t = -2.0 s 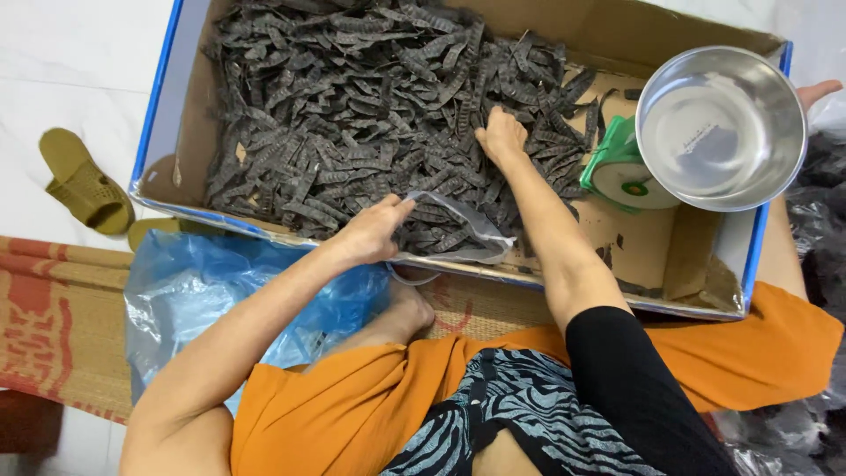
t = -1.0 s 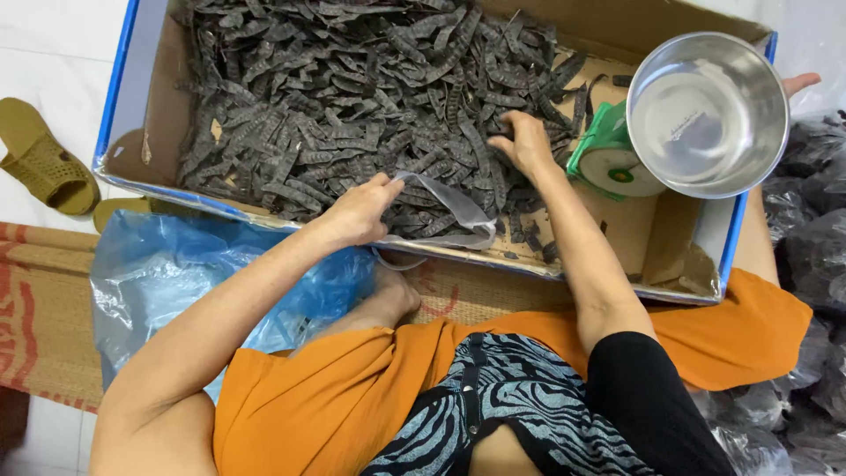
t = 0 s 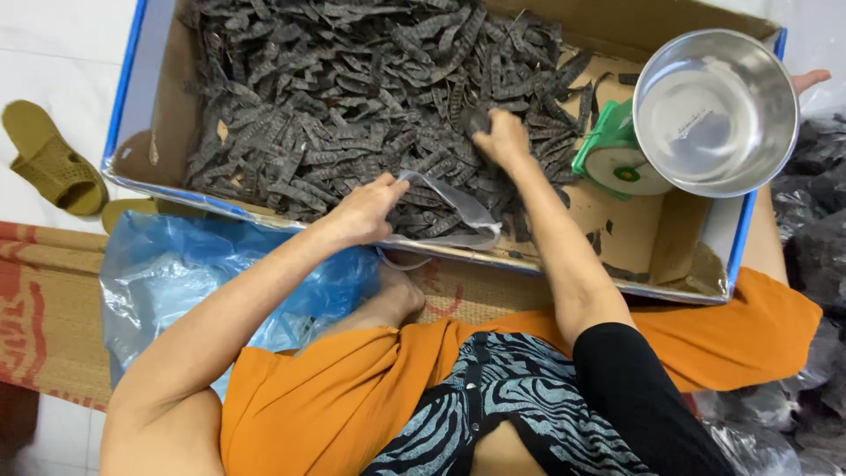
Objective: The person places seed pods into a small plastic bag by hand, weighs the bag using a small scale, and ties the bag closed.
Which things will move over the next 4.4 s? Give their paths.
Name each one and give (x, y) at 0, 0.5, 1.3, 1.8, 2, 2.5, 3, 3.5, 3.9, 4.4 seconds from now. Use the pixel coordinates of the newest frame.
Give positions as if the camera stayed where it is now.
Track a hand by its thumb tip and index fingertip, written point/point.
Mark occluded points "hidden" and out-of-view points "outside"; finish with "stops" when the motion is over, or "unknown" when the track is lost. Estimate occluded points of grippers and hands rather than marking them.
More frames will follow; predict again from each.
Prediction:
handful of dark seed pods: hidden hidden (552, 118) (557, 97) (478, 158) (423, 207) hidden hidden hidden hidden
left hand: (384, 230)/(404, 182) (385, 226)/(407, 183) (388, 229)/(408, 183) (397, 226)/(410, 170) (401, 227)/(413, 167) (396, 238)/(405, 168) (394, 239)/(403, 174) (393, 234)/(404, 172) stops
right hand: (475, 135)/(489, 116) (512, 158)/(523, 133) (541, 130)/(557, 114) (533, 122)/(537, 114) (457, 181)/(457, 169) (433, 230)/(435, 186) (451, 188)/(422, 141) (514, 175)/(511, 157) (535, 150)/(530, 138) (544, 162)/(536, 138)

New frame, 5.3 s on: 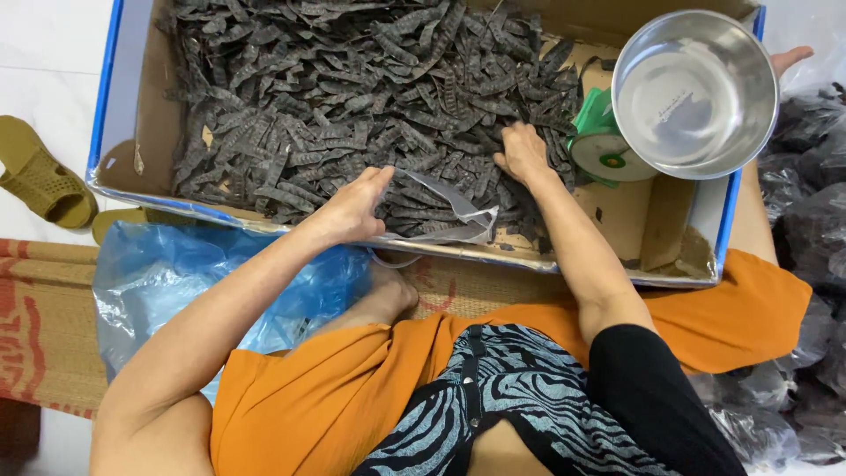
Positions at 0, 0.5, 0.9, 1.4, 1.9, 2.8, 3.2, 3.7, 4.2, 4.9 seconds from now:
handful of dark seed pods: hidden hidden hidden (448, 103) (504, 93) (429, 196) hidden hidden hidden hidden
right hand: (499, 156)/(506, 138) (481, 139)/(489, 124) (478, 118)/(487, 107) (448, 123)/(462, 104) (492, 122)/(498, 117) (450, 216)/(449, 184) (477, 180)/(472, 169) (534, 108)/(536, 101) (484, 116)/(497, 97) (507, 114)/(504, 107)

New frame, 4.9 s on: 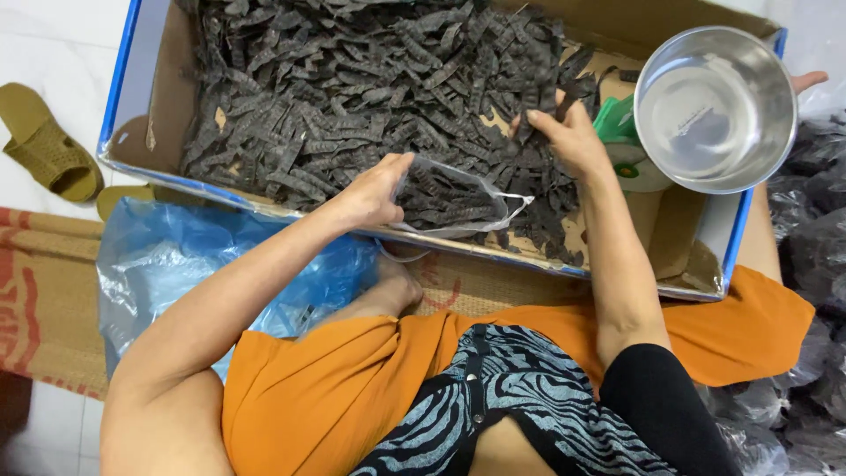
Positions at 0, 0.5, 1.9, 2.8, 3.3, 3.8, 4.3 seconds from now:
small clear plastic bag: (453, 197) (439, 199) (449, 198) (432, 198) (450, 199) stops
handful of dark seed pods: (549, 99) (433, 201) hidden hidden hidden hidden hidden
handful of dark seed pods: hidden hidden (530, 128) (415, 198) hidden hidden hidden
right hand: (528, 114)/(526, 107) (449, 204)/(444, 190) (526, 132)/(539, 117) (415, 214)/(411, 180) (528, 202)/(538, 182) (502, 166)/(496, 122) (520, 138)/(520, 120)

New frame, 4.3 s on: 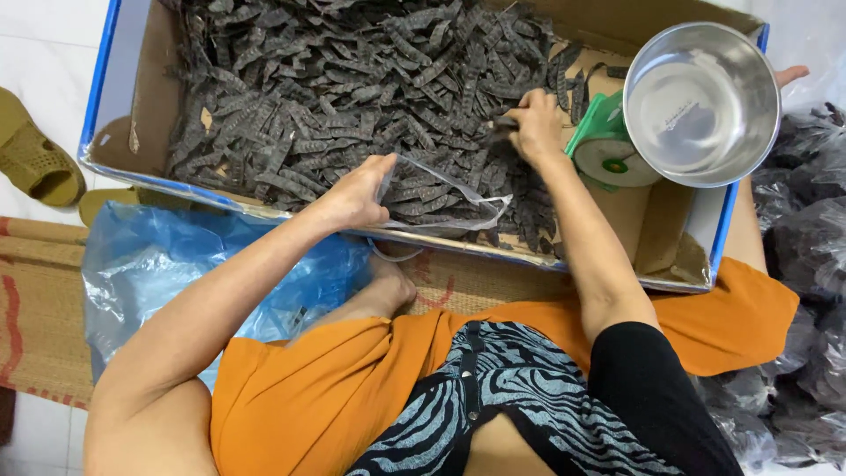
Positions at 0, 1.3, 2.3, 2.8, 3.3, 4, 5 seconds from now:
small clear plastic bag: (439, 193) (432, 193) (562, 111) (740, 79) (721, 85) (725, 75) (725, 75)
left hand: (385, 214)/(393, 153) (368, 191)/(368, 170) (393, 96)/(378, 57) (402, 108)/(384, 77) (402, 108)/(387, 83) (402, 111)/(386, 85) (400, 116)/(389, 90)
right hand: (509, 136)/(508, 117) (488, 208)/(501, 201) (697, 65)/(697, 67) outside outside (836, 45)/outside (503, 200)/(489, 171)

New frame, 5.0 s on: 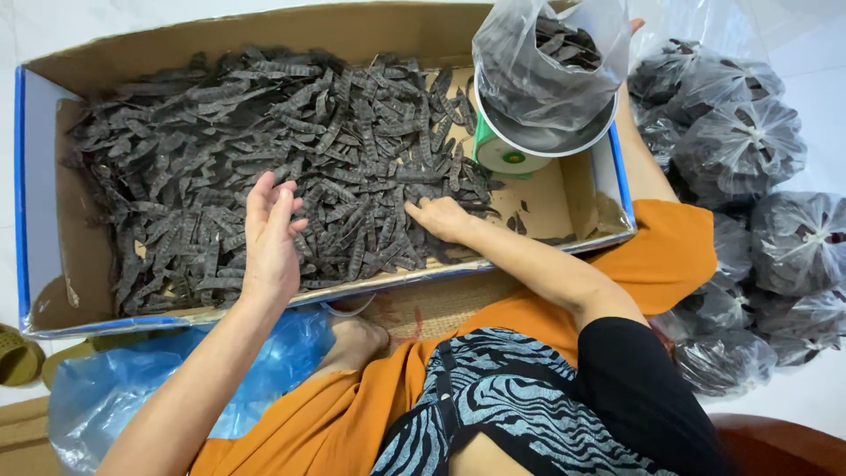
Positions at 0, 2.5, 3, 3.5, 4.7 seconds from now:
small clear plastic bag: (549, 63) hidden hidden (387, 123) (348, 215)
right hand: (431, 224)/(408, 203) (635, 18)/(637, 4) (535, 125)/(534, 116) (507, 119)/(516, 113) (400, 207)/(388, 202)

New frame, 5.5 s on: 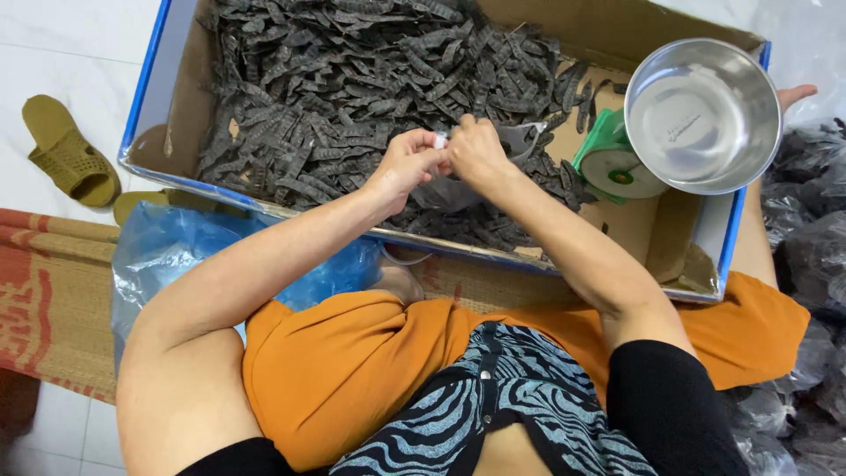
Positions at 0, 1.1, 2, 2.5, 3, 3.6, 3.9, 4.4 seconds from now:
small clear plastic bag: (473, 172) (476, 199) (468, 212) (457, 215) (463, 219) (478, 206) (479, 216) (470, 211)
left hand: (448, 150)/(447, 152) (454, 176)/(455, 169) (475, 185)/(475, 186) (472, 195)/(466, 190) (479, 206)/(479, 205) (456, 211)/(455, 208) (486, 220)/(484, 215) (478, 196)/(478, 191)
right hand: (460, 160)/(467, 158) (519, 181)/(522, 175) (490, 189)/(489, 182) (469, 213)/(469, 203) (483, 201)/(475, 185) (508, 183)/(506, 180) (505, 187)/(503, 184) (479, 196)/(479, 186)

